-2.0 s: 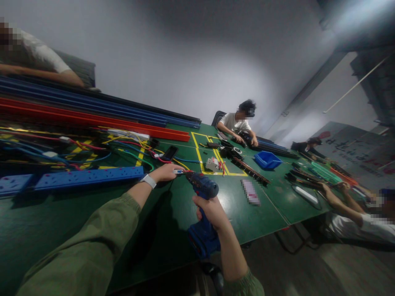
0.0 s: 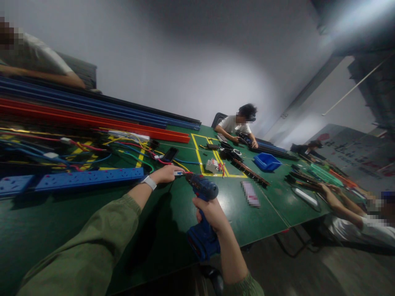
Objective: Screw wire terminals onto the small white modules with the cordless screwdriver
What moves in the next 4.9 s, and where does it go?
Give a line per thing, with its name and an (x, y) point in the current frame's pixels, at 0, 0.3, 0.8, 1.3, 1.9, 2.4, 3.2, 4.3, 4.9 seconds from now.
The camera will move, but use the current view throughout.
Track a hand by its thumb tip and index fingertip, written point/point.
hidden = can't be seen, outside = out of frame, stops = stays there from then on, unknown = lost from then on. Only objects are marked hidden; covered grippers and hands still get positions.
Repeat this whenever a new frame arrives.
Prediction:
blue cordless screwdriver: (204, 212) (204, 212) (204, 213) (204, 212) (204, 212) (204, 212) (204, 212) (236, 193) (236, 194)
left hand: (177, 177)/(185, 173) (176, 177)/(185, 172) (176, 177)/(185, 172) (176, 176)/(186, 172) (176, 177)/(185, 173) (175, 177)/(185, 172) (175, 177)/(186, 172) (175, 176)/(186, 172) (175, 186)/(186, 181)
right hand: (193, 199)/(195, 198) (193, 199)/(194, 197) (193, 199)/(194, 197) (193, 199)/(194, 198) (193, 199)/(194, 197) (193, 199)/(194, 197) (194, 199)/(194, 197) (232, 185)/(232, 184) (235, 192)/(246, 184)

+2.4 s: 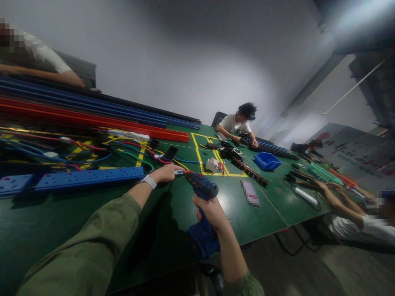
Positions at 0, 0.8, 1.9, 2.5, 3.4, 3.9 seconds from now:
blue cordless screwdriver: (204, 211) (204, 211) (236, 192) (237, 193) (237, 190) (237, 190)
small white breaker module: (177, 173) (177, 172) (178, 172) (177, 180) (172, 194) (170, 195)
blue socket strip: (74, 179) (74, 179) (74, 179) (74, 179) (74, 179) outside
left hand: (176, 176)/(186, 171) (176, 176)/(186, 171) (175, 175)/(187, 171) (175, 185)/(186, 181) (165, 204)/(173, 182) (132, 207)/(143, 177)
right hand: (194, 198)/(194, 196) (194, 198)/(194, 196) (232, 184)/(232, 183) (236, 191)/(246, 183) (172, 204)/(177, 181) (169, 202)/(175, 187)

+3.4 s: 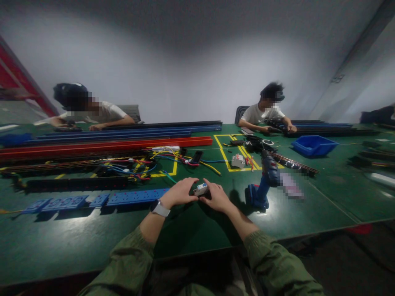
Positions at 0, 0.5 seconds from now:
left hand: (196, 197)/(200, 179) (174, 200)/(178, 178)

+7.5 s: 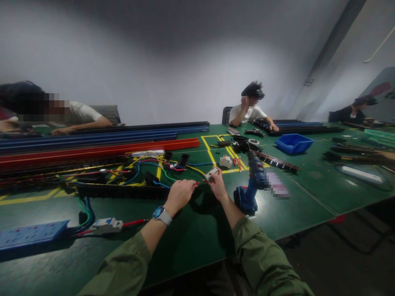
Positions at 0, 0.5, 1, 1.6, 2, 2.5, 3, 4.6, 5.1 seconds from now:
blue cordless screwdriver: (252, 184) (252, 184) (252, 184) (252, 184) (252, 184) (252, 184) (252, 184) hidden (223, 212)
small white breaker module: (211, 175) (207, 177) (206, 179) (206, 184) (205, 187) (203, 186) (203, 185) (194, 177) (193, 177)
left hand: (196, 186)/(196, 185) (195, 185)/(196, 183) (196, 186)/(197, 186) (195, 190)/(199, 188) (192, 195)/(198, 191) (189, 184)/(191, 188) (198, 191)/(199, 182) (192, 179)/(189, 179) (191, 179)/(188, 178)
right hand: (213, 173)/(215, 168) (203, 181)/(208, 171) (204, 182)/(206, 173) (205, 182)/(207, 176) (204, 185)/(205, 178) stops

